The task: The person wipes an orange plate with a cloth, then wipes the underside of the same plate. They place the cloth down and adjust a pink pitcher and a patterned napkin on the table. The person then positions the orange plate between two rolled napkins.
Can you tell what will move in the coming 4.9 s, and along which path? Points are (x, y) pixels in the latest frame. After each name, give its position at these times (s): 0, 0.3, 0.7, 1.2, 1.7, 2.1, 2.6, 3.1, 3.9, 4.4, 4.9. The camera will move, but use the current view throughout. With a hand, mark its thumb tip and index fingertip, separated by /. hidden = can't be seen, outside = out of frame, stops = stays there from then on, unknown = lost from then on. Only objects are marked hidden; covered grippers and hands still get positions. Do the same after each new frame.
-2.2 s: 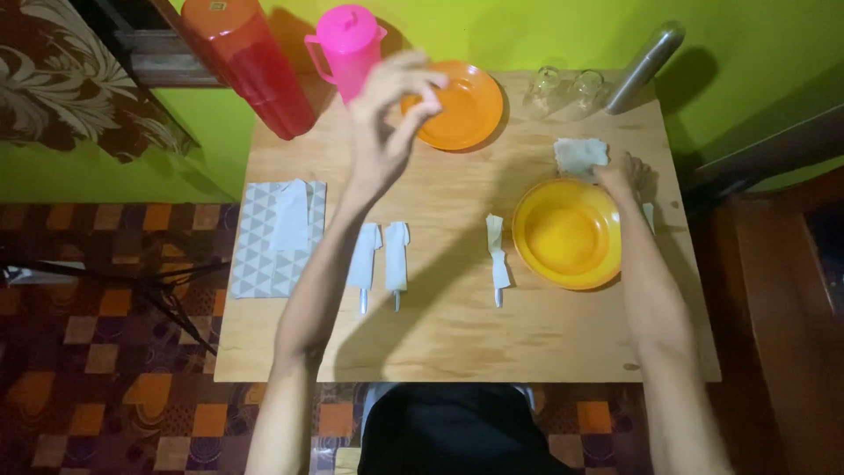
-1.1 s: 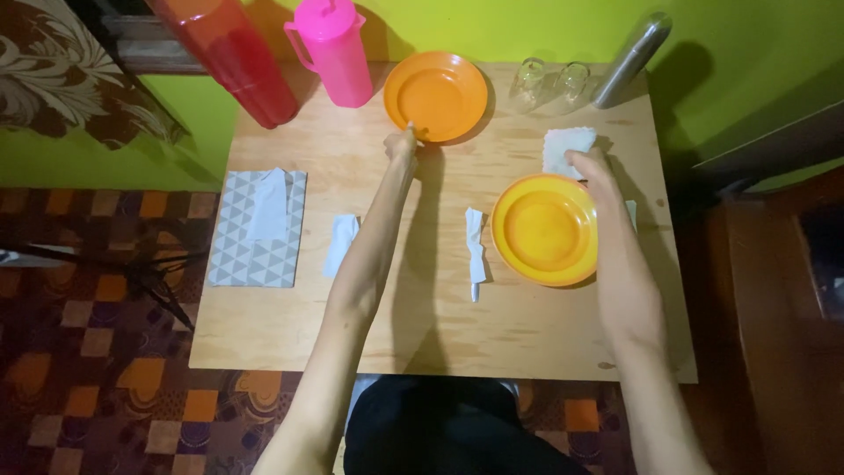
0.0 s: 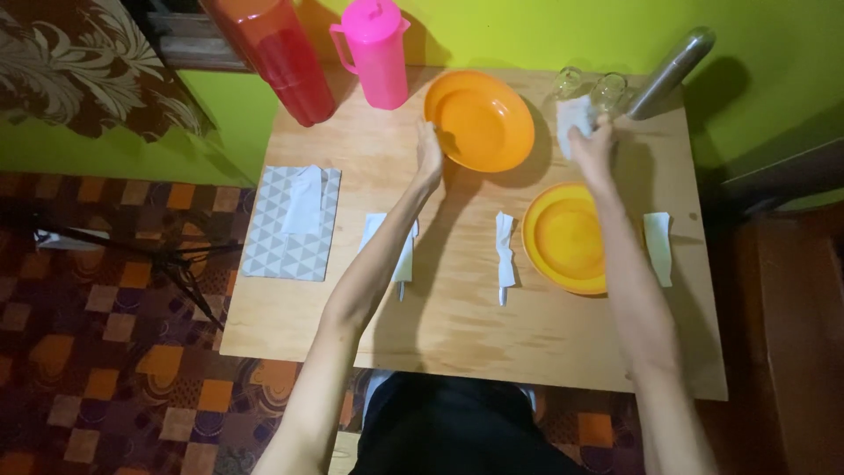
orange plate: (479, 121) (493, 128) (498, 136) (510, 149) (491, 134) (474, 139) (479, 136) (492, 138) (496, 148) (510, 159) (479, 157)
small white wiping cloth: (576, 124) (526, 141) (490, 151) (513, 133) (471, 175) (498, 177) (500, 178) (479, 177) (517, 130) (525, 118) (454, 174)
left hand: (430, 122)/(433, 122) (449, 127)/(450, 116) (452, 130)/(452, 123) (466, 135)/(474, 136) (439, 125)/(451, 125) (426, 123)/(431, 115) (429, 119)/(431, 114) (437, 124)/(439, 117) (444, 130)/(448, 130) (459, 132)/(458, 141) (426, 134)/(437, 135)
right hand: (568, 133)/(587, 124) (517, 161)/(515, 130) (491, 164)/(469, 150) (503, 152)/(498, 121) (474, 192)/(456, 173) (507, 193)/(481, 183) (498, 197)/(482, 181) (488, 191)/(459, 174) (508, 166)/(496, 122) (515, 142)/(515, 102) (469, 193)/(443, 170)

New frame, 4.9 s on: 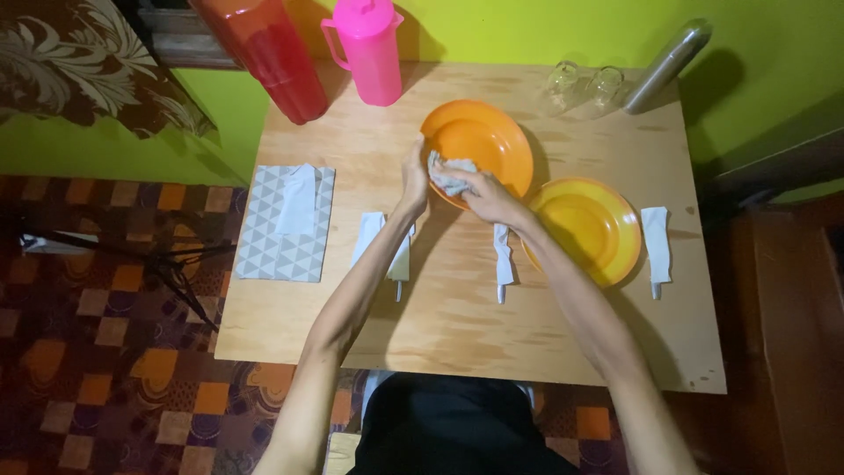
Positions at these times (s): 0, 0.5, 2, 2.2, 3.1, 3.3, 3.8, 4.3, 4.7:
orange plate: (476, 156) (470, 147) (465, 134) (468, 139) (491, 156) (485, 158) (491, 148) (506, 174) (504, 167)
small white wiping cloth: (451, 174) (480, 191) (482, 177) (468, 183) (497, 137) (497, 149) (464, 177) (521, 122) (470, 156)
left hand: (422, 133)/(433, 134) (413, 127)/(419, 126) (403, 125)/(410, 116) (409, 125)/(415, 118) (435, 132)/(441, 131) (432, 132)/(438, 132) (426, 124)/(435, 124) (451, 146)/(459, 157) (449, 133)/(462, 144)
right hand: (467, 193)/(440, 170) (497, 203)/(465, 192) (469, 192)/(463, 173) (471, 202)/(452, 179) (495, 159)/(483, 131) (498, 167)/(495, 142) (474, 190)/(445, 177) (516, 138)/(505, 116) (478, 177)/(459, 153)

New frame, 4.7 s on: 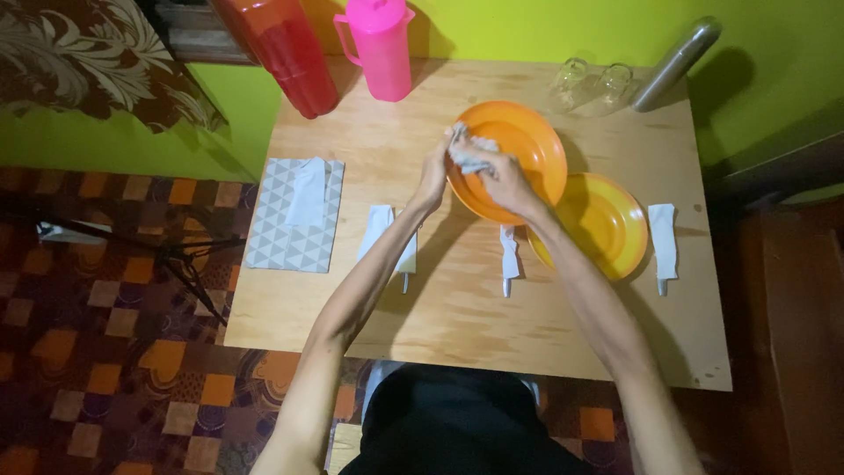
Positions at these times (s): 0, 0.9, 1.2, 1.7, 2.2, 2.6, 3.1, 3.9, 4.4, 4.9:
orange plate: (506, 162) (469, 144) (484, 163) (489, 180) (475, 150) (467, 122) (471, 112) (477, 133) (475, 136) (468, 97)
small white wiping cloth: (472, 150) (513, 172) (524, 154) (513, 144) (513, 145) (508, 142) (517, 131) (523, 124) (523, 119) (515, 118)
left hand: (452, 128)/(464, 139) (409, 121)/(420, 124) (431, 134)/(439, 146) (451, 148)/(453, 159) (425, 131)/(428, 147) (413, 117)/(416, 143) (416, 115)/(426, 137) (435, 101)/(425, 95) (444, 108)/(444, 130) (410, 109)/(425, 128)
right hand: (480, 171)/(462, 147) (520, 185)/(494, 183) (527, 164)/(503, 155) (513, 159)/(491, 148) (517, 169)/(500, 146) (498, 163)/(501, 149) (509, 153)/(512, 149) (528, 144)/(531, 134) (525, 142)/(528, 127) (507, 146)/(509, 140)

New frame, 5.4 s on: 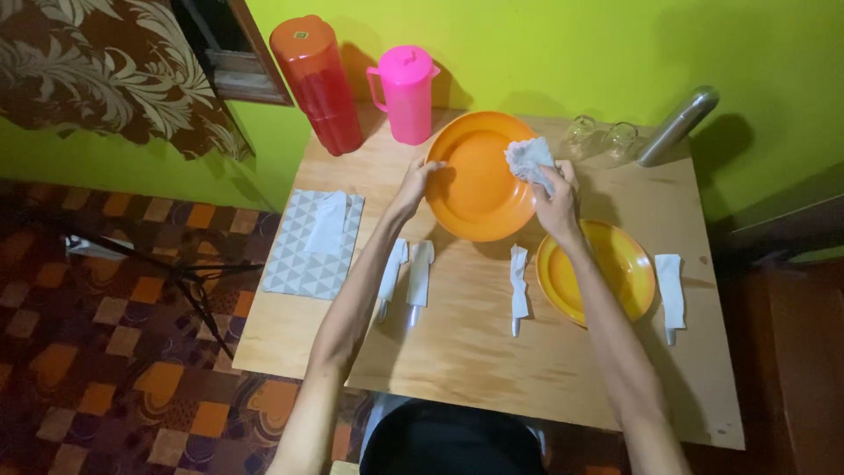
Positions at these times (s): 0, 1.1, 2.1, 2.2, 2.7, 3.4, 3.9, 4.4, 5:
orange plate: (484, 175) (480, 163) (476, 170) (480, 176) (491, 182) (479, 131) (488, 143) (494, 160) (479, 191)
small white wiping cloth: (530, 161) (530, 160) (514, 191) (526, 182) (537, 166) (495, 184) (522, 175) (533, 178) (522, 181)
left hand: (443, 164)/(444, 156) (435, 153)/(426, 122) (427, 172)/(431, 155) (432, 174)/(437, 162) (443, 174)/(452, 158) (437, 161)/(417, 133) (444, 163)/(430, 135) (455, 158)/(443, 140) (453, 159)/(448, 175)
right hand: (534, 186)/(534, 172) (532, 185)/(530, 174) (520, 205)/(500, 197) (531, 196)/(513, 188) (536, 190)/(521, 173) (487, 199)/(491, 187) (523, 175)/(523, 181) (537, 183)/(538, 182) (525, 197)/(522, 184)

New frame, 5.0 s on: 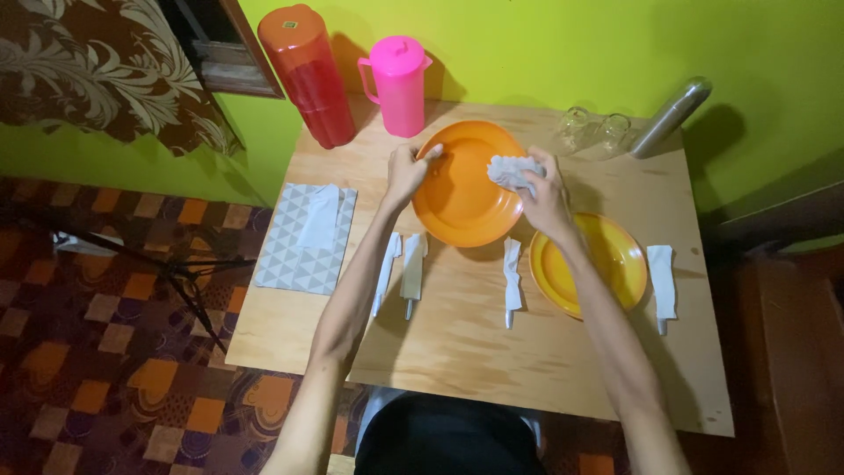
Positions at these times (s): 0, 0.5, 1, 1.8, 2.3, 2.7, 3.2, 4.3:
orange plate: (471, 183) (466, 162) (466, 159) (465, 179) (466, 194) stops
small white wiping cloth: (514, 173) (505, 180) (459, 208) (495, 201) (526, 200) (521, 200) (490, 200) (492, 211)
left hand: (444, 151)/(439, 167) (427, 137)/(426, 141) (425, 146)/(421, 150) (423, 169)/(420, 169) (431, 179)/(430, 179) (429, 174)/(422, 166) (471, 184)/(473, 171) (480, 204)/(473, 197)
right hand: (517, 188)/(514, 176) (503, 207)/(490, 186) (458, 225)/(442, 207) (506, 211)/(503, 205) (537, 186)/(538, 183) (534, 188)/(534, 182) (495, 192)/(510, 173) (501, 198)/(509, 190)

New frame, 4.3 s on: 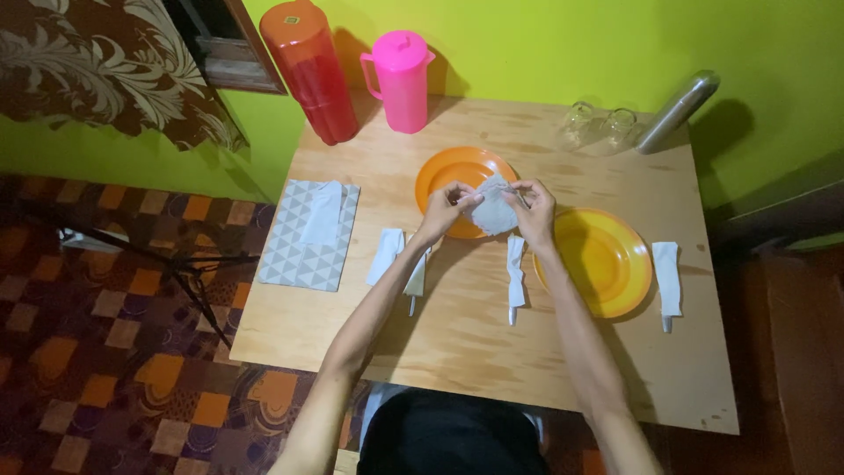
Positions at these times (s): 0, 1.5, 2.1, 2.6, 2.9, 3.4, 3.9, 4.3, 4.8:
orange plate: (466, 191) (466, 191) (466, 191) (465, 194) (471, 194) (470, 176) (474, 155) (470, 159) (476, 169)
small white wiping cloth: (494, 207) (488, 213) (491, 217) (423, 164) (424, 164) (383, 150) (448, 148) (448, 154) (453, 133)
left hand: (482, 201)/(475, 193) (479, 210)/(479, 198) (478, 210)/(478, 207) (409, 156)/(411, 160) (411, 156)/(409, 155) (391, 154)/(360, 131) (460, 170)/(458, 146) (457, 180)/(454, 146) (448, 165)/(459, 120)
right hand: (503, 195)/(512, 186) (499, 198)/(508, 190) (496, 199)/(508, 193) (473, 245)/(473, 227) (474, 245)/(471, 230) (472, 209)/(473, 210) (511, 174)/(512, 166) (511, 170)/(510, 166) (514, 164)/(515, 163)

